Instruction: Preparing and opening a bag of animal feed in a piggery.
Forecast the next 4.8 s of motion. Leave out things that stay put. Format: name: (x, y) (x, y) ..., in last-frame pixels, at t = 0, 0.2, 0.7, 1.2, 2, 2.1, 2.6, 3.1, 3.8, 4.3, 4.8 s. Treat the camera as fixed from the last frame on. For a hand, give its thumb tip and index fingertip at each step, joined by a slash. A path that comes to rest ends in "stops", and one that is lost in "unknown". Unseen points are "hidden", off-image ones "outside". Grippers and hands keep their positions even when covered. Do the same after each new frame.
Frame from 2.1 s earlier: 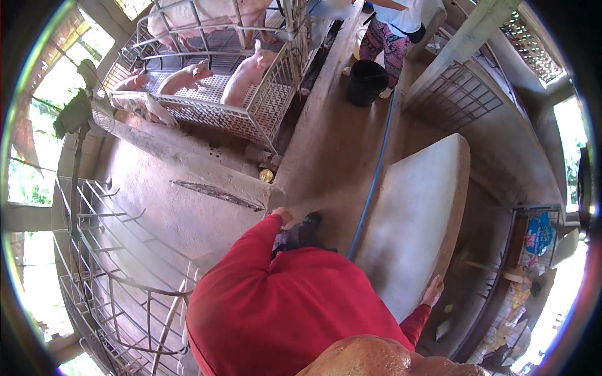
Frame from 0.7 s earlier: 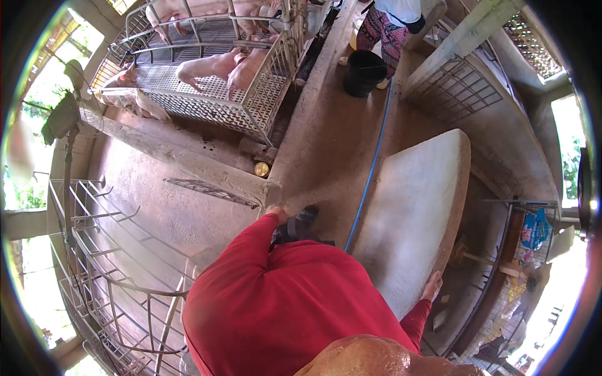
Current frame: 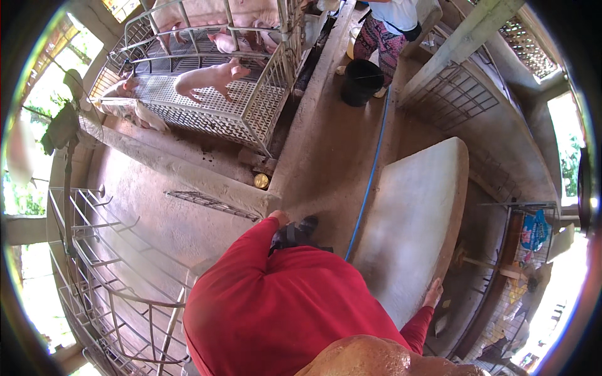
left hand: (288, 225)/(288, 222) (281, 222)/(284, 219) (280, 220)/(284, 218) (287, 215)/(289, 212) (360, 162)/(354, 162) (362, 155)/(356, 155) (340, 134)/(336, 135) (364, 116)/(357, 120) (369, 115)/(363, 119) (353, 117)/(349, 119) (365, 117)/(362, 118)

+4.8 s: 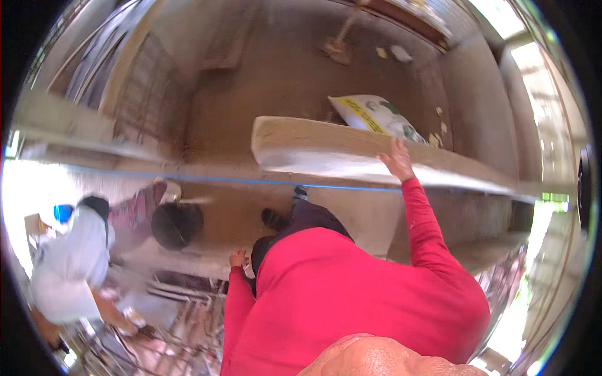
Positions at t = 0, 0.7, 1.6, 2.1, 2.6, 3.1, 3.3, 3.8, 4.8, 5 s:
left hand: (245, 248)/(245, 248) (218, 243)/(216, 240) (160, 178)/(161, 180) (159, 133)/(160, 135) (193, 65)/(192, 67) (224, 29)/(224, 31) (245, 17)/(245, 20) (282, 14)/(280, 16) (366, 22)/(363, 23) (378, 32)/(376, 34)
right hand: (380, 156)/(395, 139) (377, 158)/(394, 141) (353, 143)/(380, 145) (348, 143)/(377, 145) (347, 154)/(377, 150) (344, 155)/(368, 160) (342, 144)/(366, 152) (355, 137)/(369, 154) (264, 38)/(264, 44) (271, 42)/(271, 47)

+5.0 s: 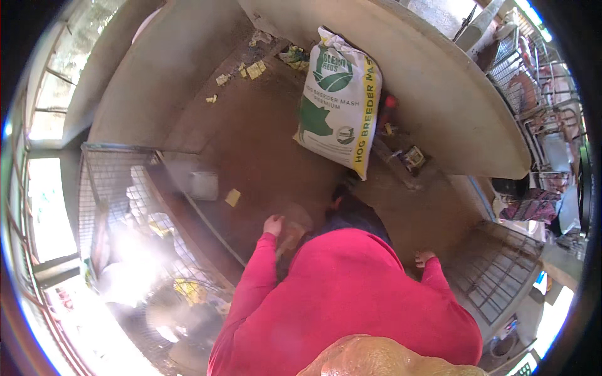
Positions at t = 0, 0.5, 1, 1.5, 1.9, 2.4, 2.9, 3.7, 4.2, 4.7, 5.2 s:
white hog feed sack with green and yellow print: (339, 102) (339, 102) (339, 102) (339, 102) (339, 102) (339, 102) (348, 106) (339, 108) (335, 96) (336, 110) (305, 157)
left hand: (283, 216)/(282, 216) (251, 189)/(249, 190) (223, 158)/(223, 158) (242, 111)/(240, 113) (240, 90)/(239, 93) (256, 75)/(253, 78) (216, 83)/(217, 89) (221, 91)/(222, 95) (217, 98)/(219, 98) (259, 37)/(259, 42) (271, 111)/(279, 111)
right hand: (416, 266)/(414, 262) (374, 181)/(375, 181) (355, 186)/(357, 186) (343, 174)/(346, 174) (328, 180)/(325, 179) (342, 142)/(345, 143) (338, 49)/(337, 52) (350, 62)/(355, 66) (341, 58)/(343, 67) (339, 112)/(339, 117) (333, 204)/(330, 214)

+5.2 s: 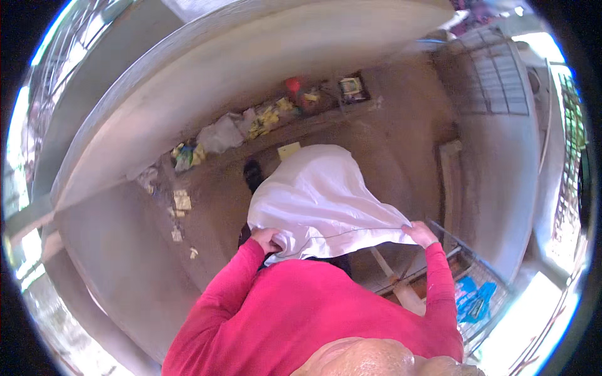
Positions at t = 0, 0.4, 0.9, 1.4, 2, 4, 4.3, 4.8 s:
white hog feed sack with green and yellow print: (315, 205) (305, 192) (302, 179) (290, 177) (315, 203) (295, 148) (291, 152) (290, 151)
left hand: (278, 241)/(280, 230) (267, 222)/(263, 226) (261, 226)/(252, 232) (251, 219)/(248, 223) (277, 240)/(269, 238) (220, 169)/(224, 164) (184, 169)/(205, 166) (200, 188)/(198, 180)
right hand: (404, 229)/(406, 232) (381, 239)/(383, 241) (372, 215)/(384, 216) (354, 200)/(355, 201) (368, 254)/(369, 254) (392, 118)/(387, 119) (399, 121)/(390, 121) (400, 138)/(400, 130)

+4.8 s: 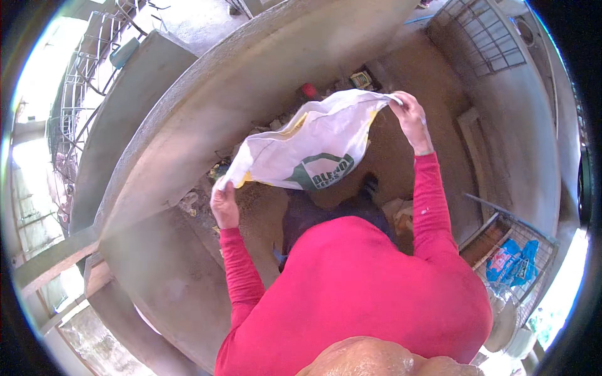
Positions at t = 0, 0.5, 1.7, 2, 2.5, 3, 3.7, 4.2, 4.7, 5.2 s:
white hog feed sack with green and yellow print: (309, 146) (316, 146) (300, 152) (303, 151) (302, 155) (301, 153) (298, 156) (302, 153) (307, 152) (317, 149)
left hand: (230, 184)/(227, 178) (207, 179)/(212, 179) (232, 192)/(237, 185) (244, 198)/(242, 188) (243, 198)/(243, 193) (233, 200)/(236, 195) (230, 200)/(234, 197) (227, 208)/(231, 203) (212, 196)/(214, 192) (227, 179)/(229, 176)
right hand: (392, 100)/(392, 94) (407, 84)/(407, 88) (252, 203)/(243, 200) (261, 209)/(253, 204) (265, 201)/(254, 198) (256, 200)/(252, 196) (255, 198)/(249, 195) (240, 192)/(232, 192) (253, 191)/(255, 185) (288, 198)/(290, 194)

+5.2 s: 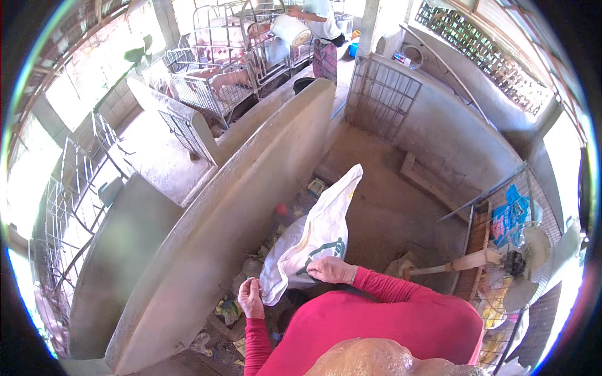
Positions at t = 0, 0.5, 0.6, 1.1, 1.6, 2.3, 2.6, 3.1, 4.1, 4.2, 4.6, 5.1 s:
left hand: (253, 281)/(254, 279) (254, 282)/(254, 280) (253, 283)/(254, 282) (254, 284)/(254, 282) (246, 285)/(247, 283) (237, 283)/(237, 283) (246, 286)/(245, 286) (229, 292)/(230, 293) (203, 287)/(196, 284) (214, 273)/(207, 270) (298, 231)/(289, 222) (327, 167)/(318, 160)
right hand: (312, 274)/(312, 272) (304, 275)/(303, 272) (304, 276)/(301, 273) (304, 280)/(302, 277) (307, 278)/(307, 276) (361, 281)/(358, 278) (381, 287)/(381, 288) (385, 292)/(384, 290) (388, 302)/(387, 301) (413, 272)/(414, 266) (486, 171)/(484, 161) (397, 339)/(398, 338)

